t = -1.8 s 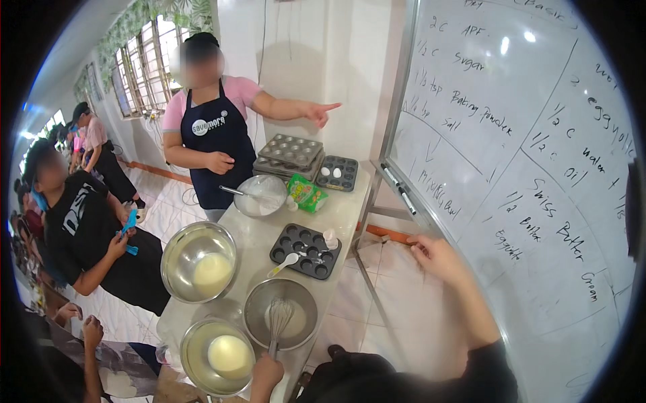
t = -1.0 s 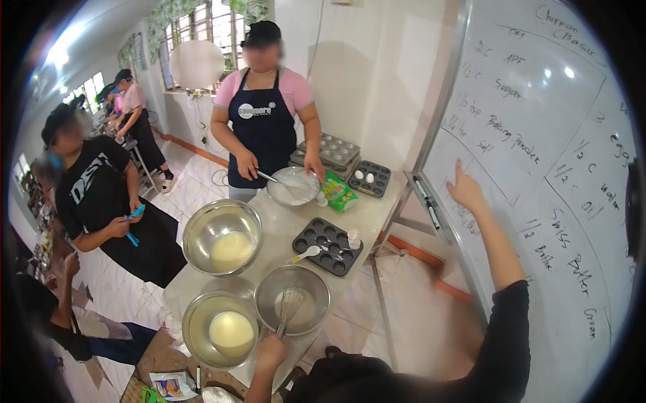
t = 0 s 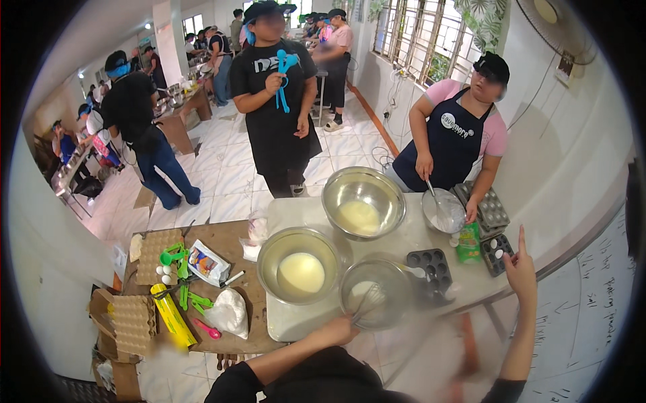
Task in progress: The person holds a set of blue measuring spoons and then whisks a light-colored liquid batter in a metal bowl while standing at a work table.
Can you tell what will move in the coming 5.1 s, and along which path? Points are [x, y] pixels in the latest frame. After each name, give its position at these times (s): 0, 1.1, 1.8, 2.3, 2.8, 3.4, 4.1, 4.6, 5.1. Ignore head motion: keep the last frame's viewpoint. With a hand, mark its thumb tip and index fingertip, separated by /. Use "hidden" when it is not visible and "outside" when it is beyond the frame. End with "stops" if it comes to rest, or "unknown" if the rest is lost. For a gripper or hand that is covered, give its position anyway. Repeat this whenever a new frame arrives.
blue measuring spoon set: [283, 77] [283, 77] [283, 77] [283, 77] [158, 168] [168, 193] [241, 258] [273, 254] [331, 260]
left hand: [355, 330]/[348, 315] [202, 144]/[192, 144] [171, 135]/[170, 143] [162, 142]/[169, 152] [161, 159]/[172, 159] [165, 188]/[176, 192] [170, 222]/[167, 235] [140, 164]/[184, 181] [263, 243]/[272, 242]
right hand: [508, 257]/[524, 224] [474, 257]/[474, 233] [461, 254]/[467, 231] [450, 249]/[454, 223] [447, 258]/[444, 231] [371, 237]/[371, 213] [176, 235]/[176, 241] [194, 228]/[191, 231] [269, 254]/[265, 242]

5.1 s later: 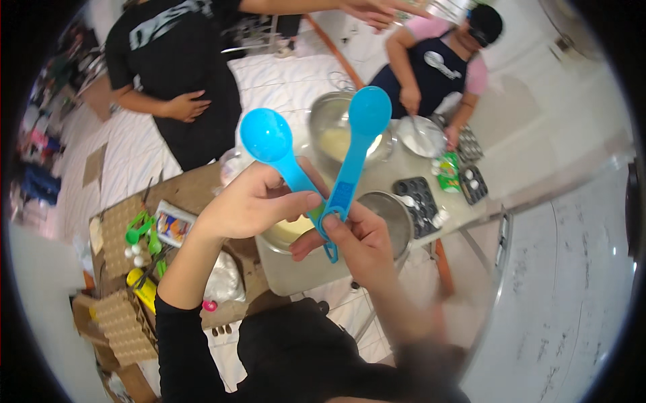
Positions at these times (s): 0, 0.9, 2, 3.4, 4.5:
blue measuring spoon set: [328, 196] [517, 302] [542, 265] [539, 277] [538, 291]
left hand: [317, 203]/[325, 198] [520, 309]/[515, 307] [541, 255]/[539, 258] [539, 269]/[536, 271] [536, 283]/[535, 284]
right hand: [328, 216]/[306, 197] [511, 315]/[508, 298] [541, 271]/[533, 264] [539, 281]/[530, 275] [538, 294]/[530, 287]

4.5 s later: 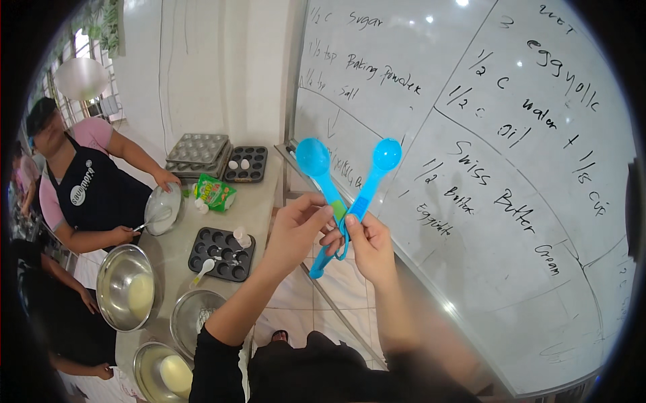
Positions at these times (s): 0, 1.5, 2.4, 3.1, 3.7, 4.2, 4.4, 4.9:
blue measuring spoon set: [345, 209] [379, 217] [365, 216] [310, 267] [226, 318] outside outside [242, 388]
left hand: [328, 210]/[333, 207] [358, 215]/[367, 213] [372, 221]/[375, 215] [304, 289]/[321, 265] [258, 365]/[226, 352] [185, 375]/[204, 358] [196, 382]/[205, 365] [192, 372]/[219, 357]
right hand: [349, 215]/[332, 219] [386, 228]/[362, 228] [382, 219]/[356, 223] [322, 268]/[305, 266] [234, 307]/[213, 305] [232, 397]/outside outside [268, 390]/[256, 394]

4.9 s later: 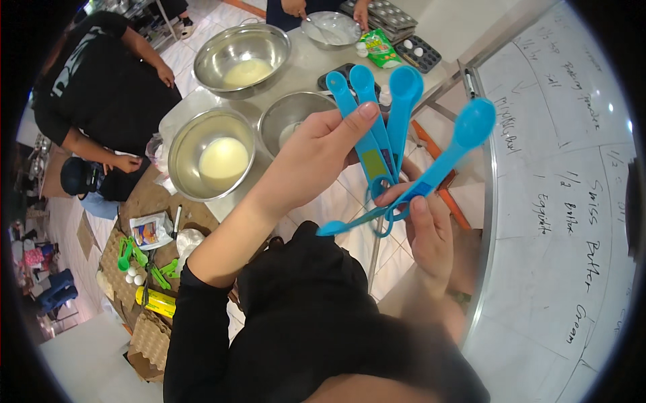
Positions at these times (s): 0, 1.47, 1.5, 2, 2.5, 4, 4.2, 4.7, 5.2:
blue measuring spoon set: [392, 171] [546, 196] [543, 193] [535, 168] [535, 168] [465, 122] [444, 125] [444, 130] [485, 185]
left hand: [368, 105]/[392, 124] [556, 172]/[556, 157] [556, 171]/[556, 157] [535, 136]/[530, 127] [534, 132]/[532, 123] [468, 102]/[471, 109] [446, 97]/[443, 82] [421, 94]/[453, 74] [488, 137]/[508, 128]
right hand: [421, 193]/[387, 193] [549, 211]/[528, 202] [548, 208]/[525, 200] [543, 188]/[522, 171] [544, 191]/[525, 171] [478, 123]/[463, 124] [457, 115]/[443, 122] [464, 120]/[449, 127] [498, 181]/[483, 185]

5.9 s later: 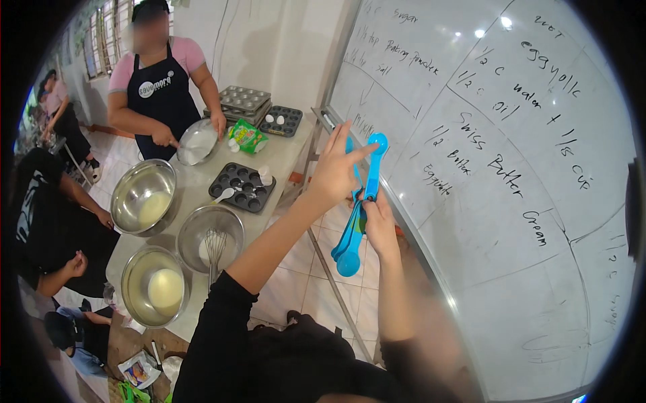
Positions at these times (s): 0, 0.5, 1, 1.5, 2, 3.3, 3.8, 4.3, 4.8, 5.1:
blue measuring spoon set: [361, 205] [432, 214] [421, 218] [294, 213] [145, 230] hidden hidden hidden hidden hidden
left hand: [345, 168]/[373, 147] [374, 167]/[401, 151] [369, 170]/[370, 145] [316, 172]/[324, 177] [168, 169]/[176, 163] [167, 262]/[158, 255] [185, 260]/[166, 253] [168, 281]/[169, 281] unknown
right hand: [365, 201]/[359, 197] [385, 206]/[381, 199] [386, 208]/[382, 203] [327, 186]/[323, 187] [185, 178]/[183, 172] [223, 199]/[221, 207] [206, 159]/[177, 186] [247, 153]/[228, 166] [232, 157]/[217, 171] [209, 167]/[196, 182]

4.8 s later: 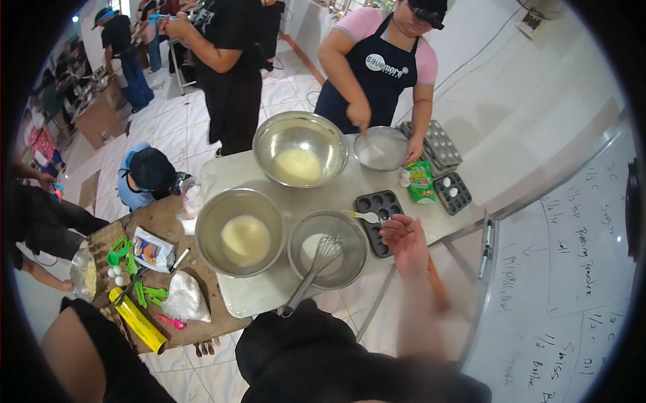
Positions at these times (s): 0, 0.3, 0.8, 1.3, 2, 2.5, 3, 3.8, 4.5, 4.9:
metal wire whisk: [315, 269] [315, 269] [315, 269] [315, 269] [316, 268] [320, 273] [318, 281] [314, 275] [317, 285] [316, 270]
left hand: [103, 55]/[110, 39] [190, 35]/[190, 22] [229, 28]/[225, 9] [271, 65]/[269, 11] [287, 295]/[296, 270] [287, 298]/[292, 277] [295, 299]/[298, 281] [295, 301]/[295, 285] [293, 303]/[294, 289] [284, 294]/[286, 279]
right hand: [421, 219]/[397, 216] [397, 210]/[374, 209] [413, 214]/[390, 211] [400, 247]/[388, 246] [357, 246]/[358, 237] [356, 238]/[354, 228] unknown

